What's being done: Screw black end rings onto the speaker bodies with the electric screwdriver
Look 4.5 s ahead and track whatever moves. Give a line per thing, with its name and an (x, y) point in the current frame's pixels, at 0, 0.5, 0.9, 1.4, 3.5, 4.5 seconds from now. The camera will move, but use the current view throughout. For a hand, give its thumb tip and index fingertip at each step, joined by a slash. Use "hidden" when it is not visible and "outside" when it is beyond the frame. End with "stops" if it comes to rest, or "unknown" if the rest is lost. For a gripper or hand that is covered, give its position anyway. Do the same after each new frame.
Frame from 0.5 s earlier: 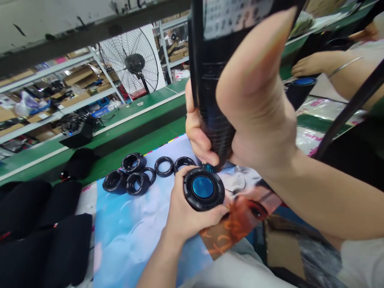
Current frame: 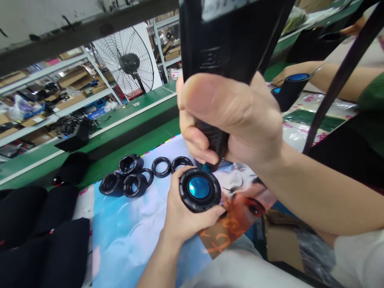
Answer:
black electric screwdriver: hidden (276, 69) (239, 97) hidden hidden hidden
left hand: (227, 206)/(193, 169) (227, 207)/(194, 169) (228, 208)/(190, 168) (227, 216)/(188, 167) (214, 204)/(186, 169) (228, 211)/(189, 167)

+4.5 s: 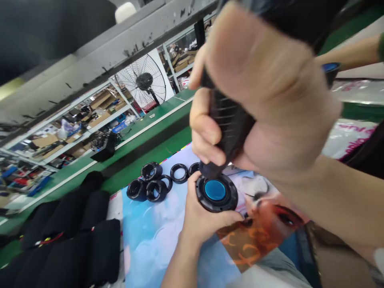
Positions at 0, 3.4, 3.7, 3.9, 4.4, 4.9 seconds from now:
black electric screwdriver: hidden (227, 140) (197, 174) (197, 173) (191, 191) (192, 191)
black speaker body with blue end: (216, 192) (164, 223) (170, 225) (171, 225) (176, 222) (175, 223)
black end ring: (196, 169) (196, 169) (196, 181) (199, 180) (187, 207) (186, 210)
left hand: (248, 215)/(205, 172) (183, 234)/(149, 213) (191, 245)/(155, 209) (190, 245)/(156, 205) (190, 251)/(173, 194) (193, 259)/(166, 188)

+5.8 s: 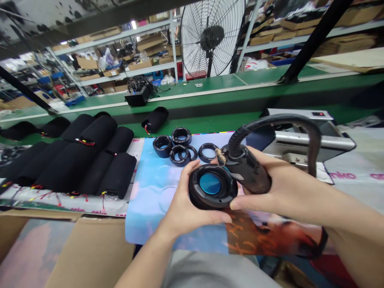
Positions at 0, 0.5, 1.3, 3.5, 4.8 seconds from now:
black speaker body with blue end: (212, 187) (212, 190) (213, 193) (225, 195) (270, 191)
black end ring: (214, 186) (213, 190) hidden (225, 195) (274, 190)
left hand: (240, 226)/(200, 161) (239, 232)/(192, 157) (233, 219)/(202, 158) (251, 222)/(228, 172) (304, 225)/(264, 168)

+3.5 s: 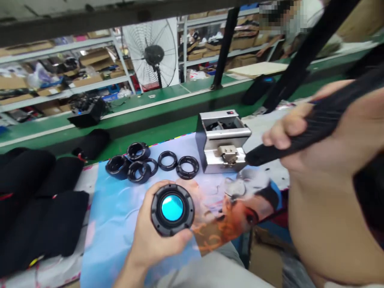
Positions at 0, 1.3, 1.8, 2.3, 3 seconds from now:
black electric screwdriver: (318, 120) hidden (242, 66) (224, 55) (273, 114)
black speaker body with blue end: (172, 209) (208, 189) stops
black end ring: (172, 209) (208, 188) stops
left hand: (196, 227)/(173, 183) (231, 211)/(202, 169) (230, 212)/(200, 169) (231, 211)/(199, 168) (237, 213)/(202, 167)

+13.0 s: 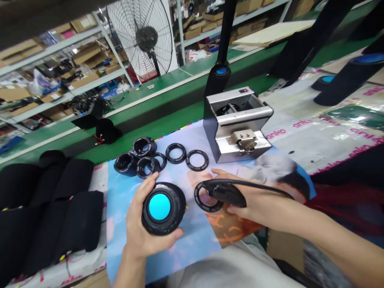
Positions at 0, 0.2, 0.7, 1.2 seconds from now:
black electric screwdriver: (228, 194) (221, 188) (216, 197) (207, 180)
black end ring: (209, 196) (207, 196) (210, 199) (175, 198)
left hand: (184, 229)/(155, 182) (181, 225)/(148, 174) (188, 232)/(148, 174) (188, 240)/(156, 183)
right hand: (228, 204)/(206, 178) (229, 204)/(200, 182) (213, 209)/(193, 182) (188, 217)/(177, 177)

